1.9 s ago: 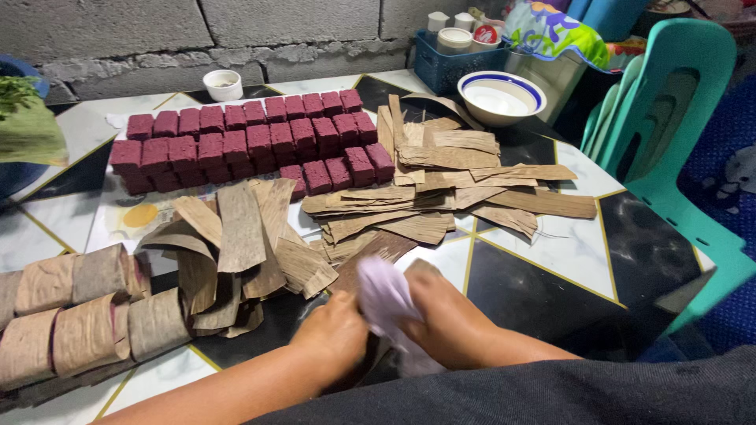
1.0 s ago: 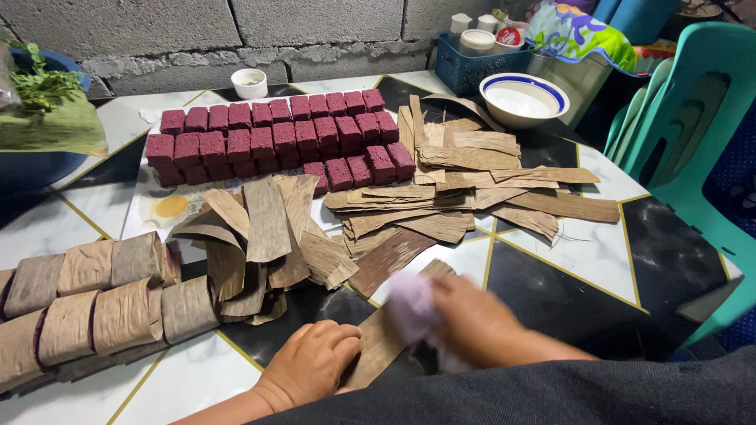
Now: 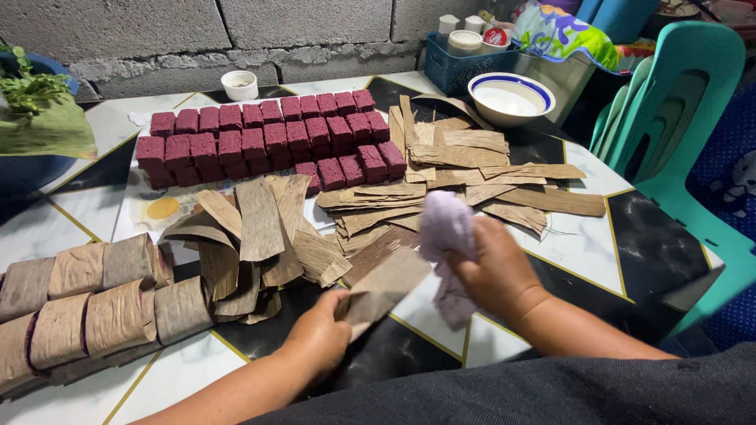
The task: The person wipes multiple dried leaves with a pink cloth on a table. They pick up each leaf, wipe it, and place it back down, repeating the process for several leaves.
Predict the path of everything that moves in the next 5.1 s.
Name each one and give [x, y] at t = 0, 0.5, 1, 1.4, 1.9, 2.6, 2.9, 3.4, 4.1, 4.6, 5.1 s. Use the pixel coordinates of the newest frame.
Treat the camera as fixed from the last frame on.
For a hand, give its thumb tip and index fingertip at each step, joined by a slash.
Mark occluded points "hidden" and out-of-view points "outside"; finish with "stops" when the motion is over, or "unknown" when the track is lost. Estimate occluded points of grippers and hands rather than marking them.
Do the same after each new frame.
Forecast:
pink cloth: [448, 242] [387, 321] [462, 273] [376, 335] [475, 274] [475, 273] [475, 274] [476, 277] [392, 320] [423, 276] [484, 254]
gray-tan dried leaf strip: [384, 289] [435, 301] [397, 318] [445, 310] [303, 221] [254, 244] stops
reddish-brown dried leaf strip: [378, 250] [378, 250] [378, 250] [378, 250] [378, 250] [378, 250] [388, 251] [403, 235] [424, 286] [393, 308] [419, 291]
left hand: [350, 321]/[352, 284] [355, 349]/[341, 331] [344, 337]/[338, 337] [343, 344]/[339, 341] [280, 240]/[270, 239] [343, 281]/[355, 268] [369, 305]/[362, 280] [355, 263]/[354, 254] [364, 348]/[361, 342] [367, 345]/[364, 340] [363, 331]/[362, 322]
right hand: [449, 255]/[450, 232] [412, 347]/[395, 311] [474, 289]/[474, 266] [399, 347]/[395, 325] [485, 288]/[493, 267] [487, 293]/[495, 267] [487, 294]/[495, 267] [491, 294]/[497, 269] [422, 342]/[404, 303] [448, 297]/[443, 283] [495, 267]/[498, 251]

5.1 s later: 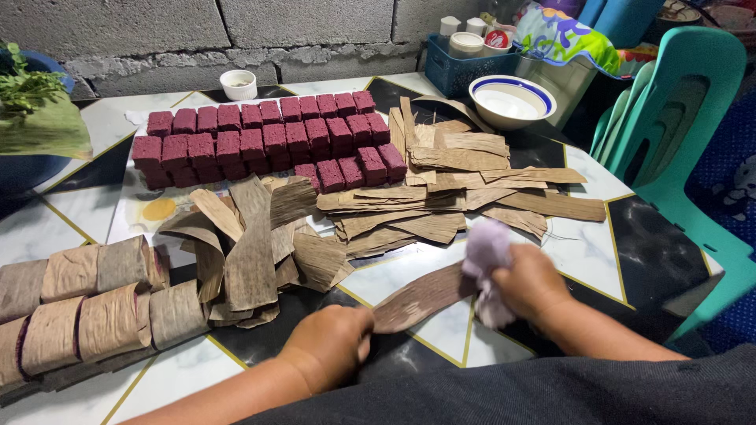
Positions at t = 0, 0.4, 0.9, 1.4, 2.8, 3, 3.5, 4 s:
pink cloth: [487, 260] [456, 241] [431, 283] [393, 330] [496, 264] stops
reddish-brown dried leaf strip: [422, 297] [399, 308] [390, 324] [433, 290] [248, 223] stops
pale tan dried leaf strip: hidden hidden hidden hidden [369, 198] [369, 198] [376, 199] [431, 196]
left hand: [364, 338]/[363, 328] [352, 325]/[351, 320] [359, 336]/[356, 329] [358, 338]/[355, 333] [333, 256]/[321, 239] [371, 247]/[371, 228] [362, 232]/[359, 231] [375, 196]/[374, 193]
right hand: [499, 273]/[501, 257] [466, 260]/[460, 251] [454, 303]/[442, 273] [417, 354]/[400, 312] [506, 282]/[516, 261] [508, 285]/[519, 265] stops

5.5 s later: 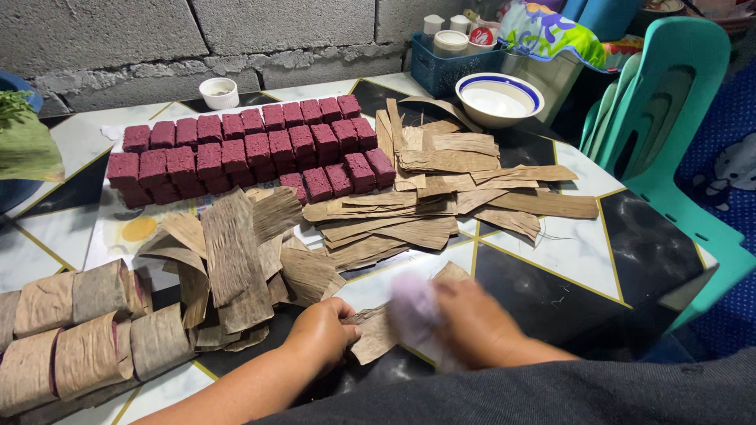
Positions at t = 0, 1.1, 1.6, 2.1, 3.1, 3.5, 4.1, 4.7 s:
pink cloth: [415, 309] [470, 327] [470, 327] [470, 327] [470, 327] [470, 327] [470, 327] [459, 277]
pale tan dried leaf strip: [384, 327] [357, 256] [353, 275] [344, 255] [325, 261] [318, 256] [323, 239] [355, 273]
left hand: [359, 333]/[353, 323] [353, 196]/[348, 178] [330, 187]/[321, 172] [355, 253]/[354, 262] [337, 259]/[344, 262] [318, 212]/[337, 217] [327, 233]/[334, 229] [353, 277]/[364, 265]
right hand: [437, 324]/[428, 299] [398, 248]/[394, 234] [370, 274]/[369, 266] [370, 244]/[367, 251] [349, 258]/[353, 263] [441, 216]/[441, 228] [460, 121]/[457, 109] [453, 278]/[463, 251]

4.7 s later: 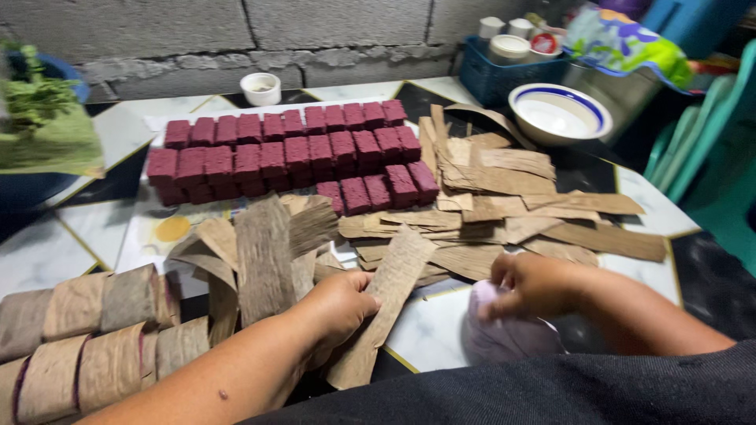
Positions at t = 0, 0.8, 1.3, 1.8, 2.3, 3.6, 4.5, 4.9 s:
pink cloth: [502, 328] [363, 401] [463, 333] [439, 346] [518, 267] [468, 335] [490, 330] [492, 333]
pale tan dried leaf strip: [384, 301] [400, 363] [379, 384] [378, 384] [407, 376] [393, 390] [242, 185] [234, 306]
left hand: [381, 305]/[392, 291] [351, 422]/[349, 408] [355, 418]/[352, 398] [354, 399]/[351, 392] [350, 358]/[353, 353] [354, 376]/[352, 372] [198, 176]/[185, 180] [320, 336]/[295, 276]
right hand: [487, 316]/[497, 284] [385, 383]/[384, 330] [480, 328]/[477, 294] [453, 346]/[457, 314] [507, 260]/[527, 242] [480, 338]/[482, 308] [492, 333]/[508, 302] [493, 334]/[509, 302]

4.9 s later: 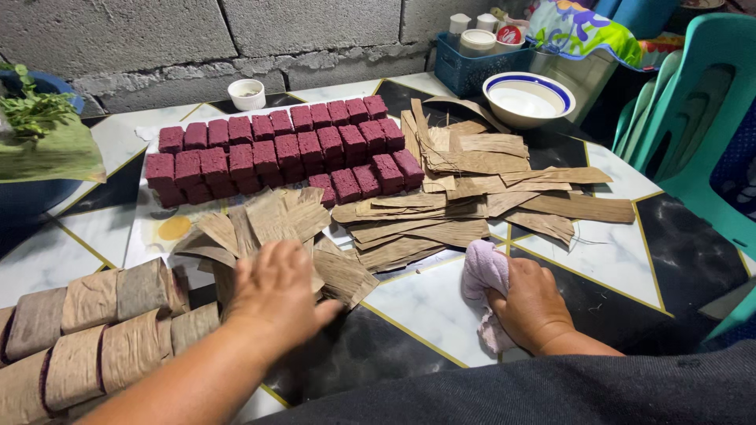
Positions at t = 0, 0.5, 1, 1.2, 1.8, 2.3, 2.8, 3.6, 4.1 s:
pink cloth: [484, 281] [484, 279] [483, 280] [482, 278] [486, 283] [551, 263] [412, 317] [415, 333] [547, 260]
pale tan dried leaf strip: [272, 224] [283, 236] [296, 258] stops
brown dried leaf strip: hidden hidden hidden [394, 210] [406, 204] [438, 297] [474, 288] [461, 287] [442, 291]
left hand: [330, 304]/[302, 253] [334, 309]/[307, 257] [375, 252]/[354, 231] [369, 244]/[350, 227] [367, 185]/[368, 174] [368, 296]/[369, 288] [377, 362]/[382, 350] [384, 358]/[380, 351] [381, 331]/[377, 329]
right hand: [488, 295]/[501, 266] [488, 296]/[499, 264] [491, 302]/[495, 256] [494, 303]/[493, 256] [489, 297]/[496, 258] [551, 271]/[571, 260] [438, 333]/[430, 287] [434, 345]/[412, 298] [540, 268]/[550, 258]

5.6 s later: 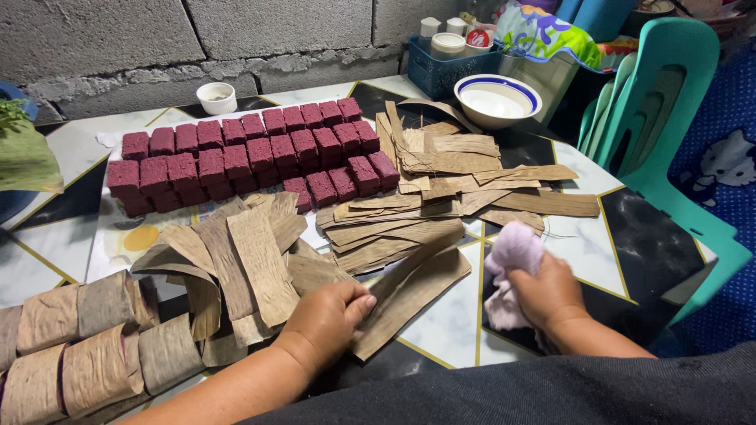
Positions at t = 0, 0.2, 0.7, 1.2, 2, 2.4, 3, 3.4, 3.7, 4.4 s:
pink cloth: [514, 266] [530, 229] [388, 335] [401, 314] [507, 270] [506, 269] [504, 268] [503, 247] [383, 331] [389, 334]
brown dried leaf strip: [411, 266] [406, 269] [426, 275] [429, 269] [259, 214] [245, 242] stops
wide tan dried leaf strip: [416, 302] [416, 302] [416, 302] [416, 302] [416, 302] [416, 302] [411, 291] [415, 296] [441, 285] [435, 286]
left hand: [369, 303]/[366, 300] [366, 290]/[370, 278] [360, 339]/[355, 325] [358, 341]/[354, 327] [258, 280]/[249, 272] [335, 320]/[327, 293] [360, 339]/[352, 320] [362, 337]/[348, 323] [360, 345]/[357, 329] [360, 345]/[357, 338]
right hand: [511, 270]/[522, 262] [521, 237]/[544, 225] [411, 345]/[390, 303] [422, 312]/[414, 292] [511, 285]/[526, 274] [507, 283]/[523, 269] [506, 282]/[523, 267] [495, 259]/[518, 240] [402, 347]/[392, 297] [408, 336]/[405, 301]

